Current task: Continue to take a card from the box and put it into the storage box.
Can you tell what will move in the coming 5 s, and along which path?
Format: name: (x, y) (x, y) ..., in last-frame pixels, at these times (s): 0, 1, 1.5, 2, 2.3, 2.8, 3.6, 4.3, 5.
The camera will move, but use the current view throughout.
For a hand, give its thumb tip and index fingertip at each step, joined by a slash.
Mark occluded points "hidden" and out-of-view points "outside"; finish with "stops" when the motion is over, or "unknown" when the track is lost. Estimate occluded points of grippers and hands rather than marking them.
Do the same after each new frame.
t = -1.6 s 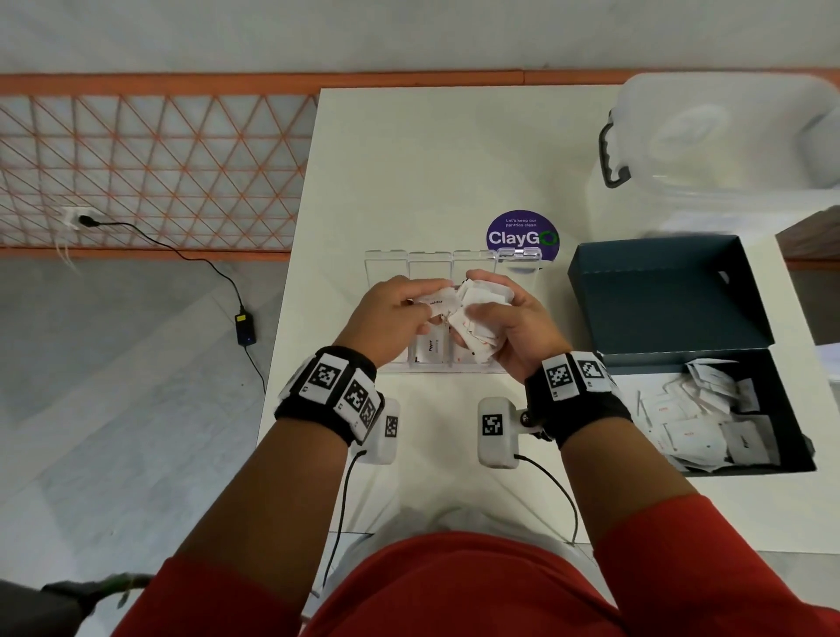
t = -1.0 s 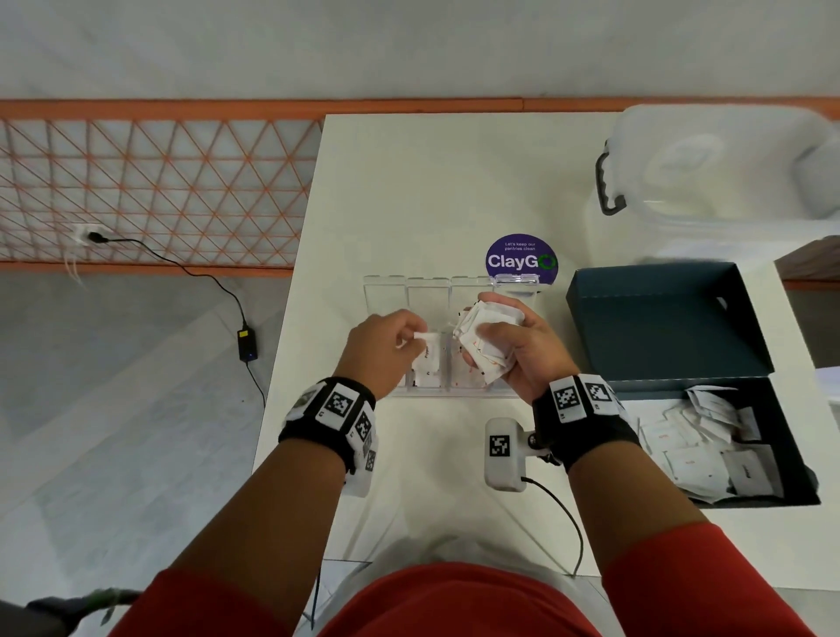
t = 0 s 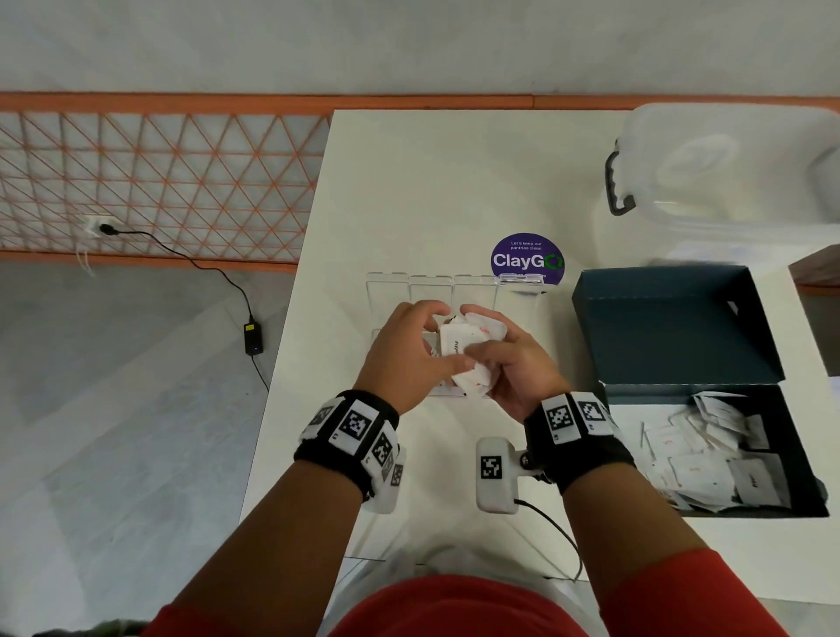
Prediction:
bunch of white cards: (478, 352) (469, 337) (496, 342) (483, 342) (477, 335) (487, 344) (528, 336) (509, 346) (520, 346)
small white card: (457, 343) (434, 338) (433, 360) (433, 372) hidden hidden hidden hidden hidden
small white card with red print: hidden hidden hidden (494, 357) (455, 344) (456, 340) (471, 364) (472, 369) (472, 376)
small white card with red print: hidden hidden hidden hidden hidden hidden hidden (488, 351) (467, 336)
left hand: (474, 359)/(453, 308) (430, 336)/(420, 322) (434, 362)/(440, 354) (451, 333)/(448, 324) (471, 359)/(462, 314) (444, 344)/(446, 324) (465, 352)/(469, 340) (501, 368)/(485, 329) (447, 323)/(453, 320)
right hand: (464, 354)/(460, 310) (446, 359)/(450, 316) (480, 349)/(482, 317) (501, 348)/(479, 303) (477, 344)/(473, 297) (474, 366)/(473, 306) (518, 349)/(523, 295) (505, 359)/(502, 306) (508, 362)/(514, 303)

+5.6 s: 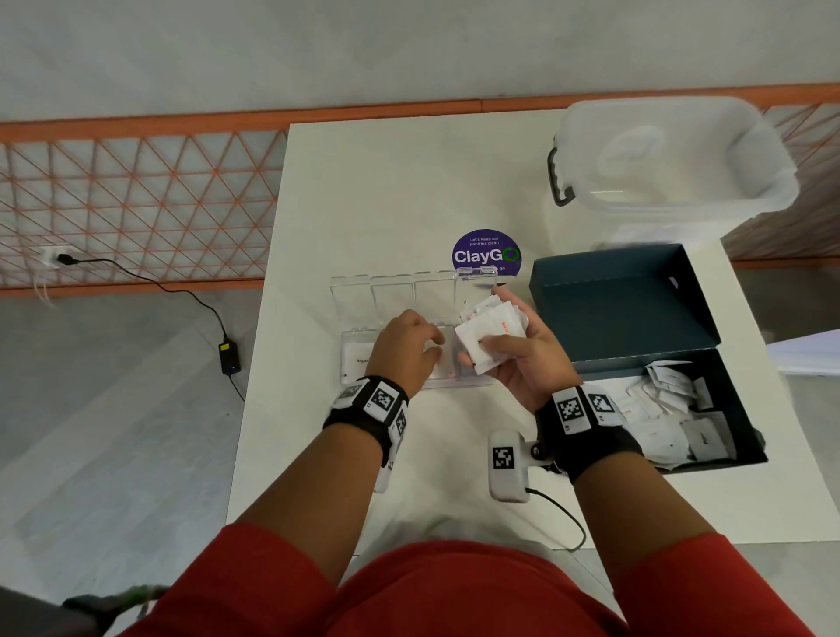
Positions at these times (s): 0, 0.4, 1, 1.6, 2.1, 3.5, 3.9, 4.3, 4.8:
bunch of white cards: (491, 332) (481, 327) (454, 326) (435, 331) (442, 331) (495, 322) (488, 326) (472, 330) (471, 335)
white card: hidden (462, 335) (389, 322) (359, 358) hidden (357, 356) stops
left hand: (439, 346)/(441, 340) (470, 334)/(455, 311) (375, 315)/(380, 294) (355, 356)/(358, 331) (383, 321)/(382, 320) (426, 355)/(438, 346) (435, 346)/(444, 344) (481, 335)/(457, 293) (445, 307)/(434, 304)
right hand: (478, 346)/(486, 292) (471, 343)/(472, 289) (450, 332)/(450, 291) (435, 336)/(433, 299) (441, 344)/(437, 304) (489, 325)/(496, 301) (500, 331)/(489, 302) (486, 338)/(466, 304) (456, 348)/(461, 312)

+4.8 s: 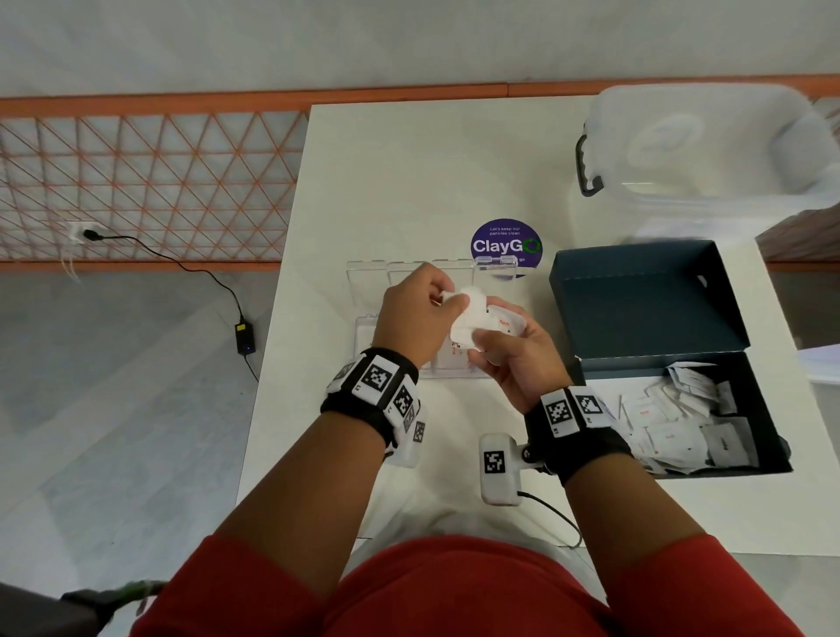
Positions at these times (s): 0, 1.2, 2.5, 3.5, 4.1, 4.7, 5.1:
bunch of white cards: (487, 326) (477, 320) (495, 319) (509, 322) (489, 324) (489, 327) (487, 333)
white card: (466, 314) (374, 345) hidden (369, 336) hidden hidden hidden
small white card with red print: hidden (460, 314) (448, 307) (451, 351) stops
small white card: hidden hidden (480, 320) (496, 323) (451, 323) (409, 341) (414, 348)
left hand: (462, 296)/(451, 293) (374, 344)/(372, 331) (436, 292)/(439, 289) (455, 312)/(461, 316) (434, 311)/(449, 284) (403, 325)/(405, 308) (405, 332)/(414, 326)
right hand: (471, 339)/(479, 302) (464, 327)/(473, 298) (485, 330)/(489, 299) (500, 333)/(506, 301) (476, 333)/(478, 308) stops

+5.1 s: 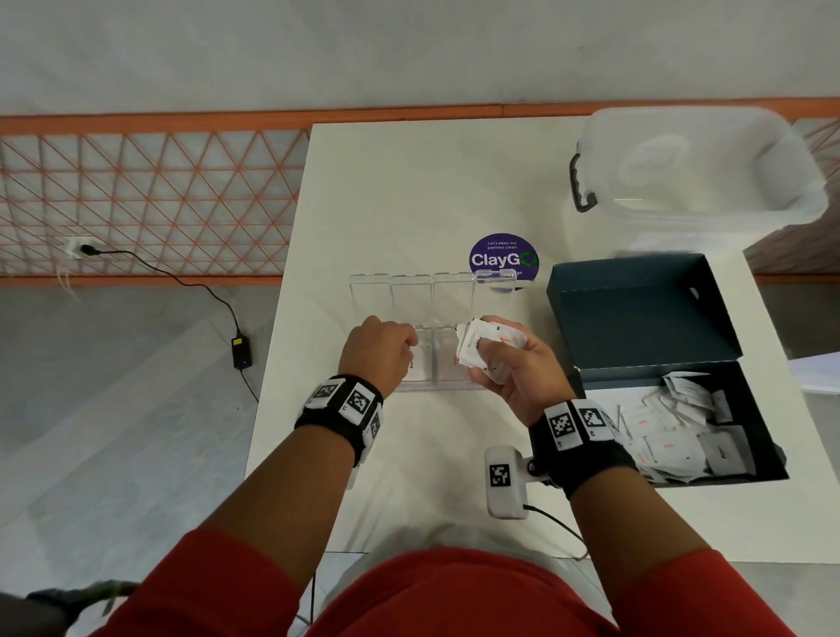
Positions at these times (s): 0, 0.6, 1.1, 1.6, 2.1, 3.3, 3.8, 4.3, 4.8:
bunch of white cards: (488, 344) (472, 345) (471, 351) (484, 339) (479, 335) stops
small white card: hidden hidden (442, 336) (409, 333) (418, 357) (415, 371) hidden hidden hidden
small white card: hidden hidden hidden (469, 337) (464, 334) (437, 335) (416, 345) (419, 359) hidden
left hand: (406, 344)/(415, 338) (450, 338)/(459, 317) (451, 342)/(457, 314) (394, 327)/(396, 324) (397, 362)/(404, 360) (423, 329)/(426, 331) (399, 345)/(411, 343) (404, 350)/(408, 353) (456, 343)/(452, 316)
right hand: (479, 348)/(478, 324) (459, 345)/(460, 325) (455, 360)/(457, 332) (471, 349)/(475, 325) (467, 345)/(472, 321) (465, 340)/(470, 323) (472, 342)/(478, 324) (474, 344)/(482, 325) (464, 340)/(468, 324)

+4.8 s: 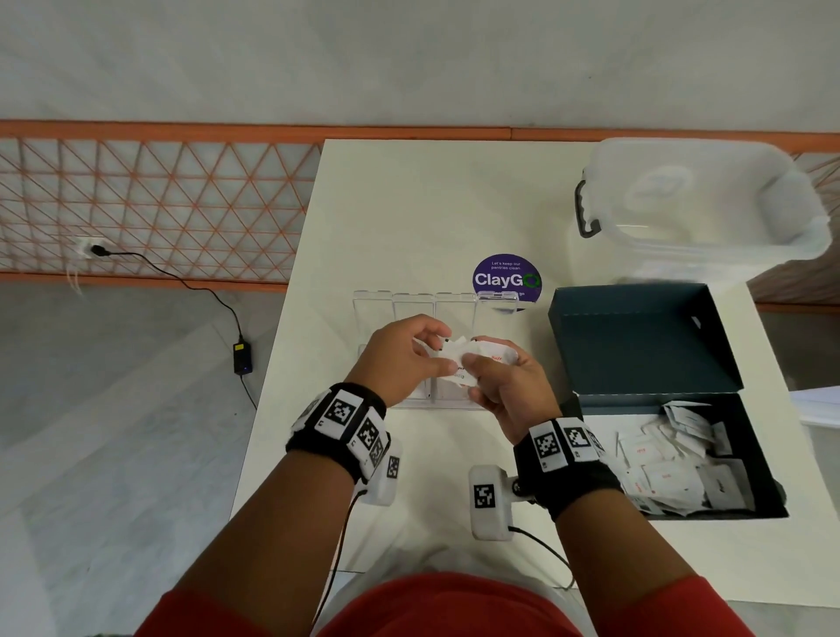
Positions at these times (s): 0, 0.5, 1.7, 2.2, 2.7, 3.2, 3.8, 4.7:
bunch of white cards: (478, 357) (485, 358) (479, 368) (483, 371) (477, 378) (476, 379) (479, 378) (470, 384)
small white card: (453, 352) (444, 355) hidden (417, 388) hidden hidden hidden hidden
small white card: hidden hidden (459, 360) (441, 350) (411, 370) hidden hidden hidden
small white card: hidden hidden hidden hidden (459, 380) (457, 381) (435, 367) (417, 374)
left hand: (456, 363)/(453, 336) (424, 355)/(453, 331) (467, 375)/(464, 340) (428, 348)/(428, 334) (394, 361)/(404, 348) (437, 360)/(432, 346) (425, 362)/(439, 342) (411, 368)/(416, 355)
right hand: (464, 360)/(469, 345) (474, 361)/(472, 342) (473, 369)/(472, 353) (467, 380)/(471, 358) (471, 387)/(475, 364) (469, 390)/(474, 369) (462, 388)/(467, 365) (463, 395)/(469, 370)

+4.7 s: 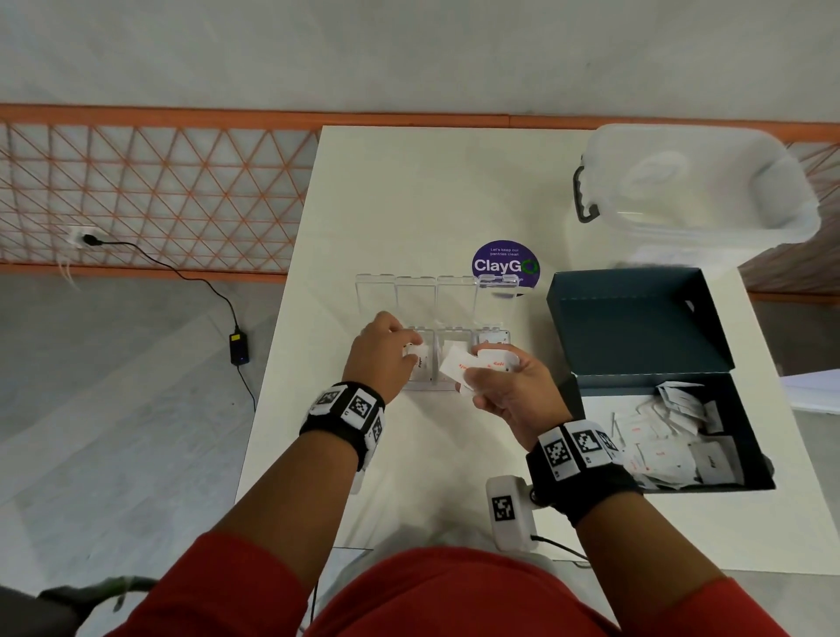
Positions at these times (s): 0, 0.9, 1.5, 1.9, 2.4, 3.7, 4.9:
bunch of white cards: (472, 365) (479, 374) (510, 371) (504, 368) (491, 362) (472, 368) hidden
white card: hidden hidden hidden (499, 369) (461, 359) (380, 355) (376, 351)
left hand: (413, 351)/(417, 338) (449, 351)/(448, 340) (452, 347)/(457, 340) (468, 333)/(469, 334) (447, 348)/(446, 323) (369, 353)/(371, 350) (443, 358)/(452, 346)
right hand: (465, 375)/(471, 352) (453, 388)/(455, 363) (498, 376)/(500, 356) (506, 381)/(495, 350) (467, 367)/(469, 356) (469, 381)/(458, 366) (500, 353)/(509, 340)

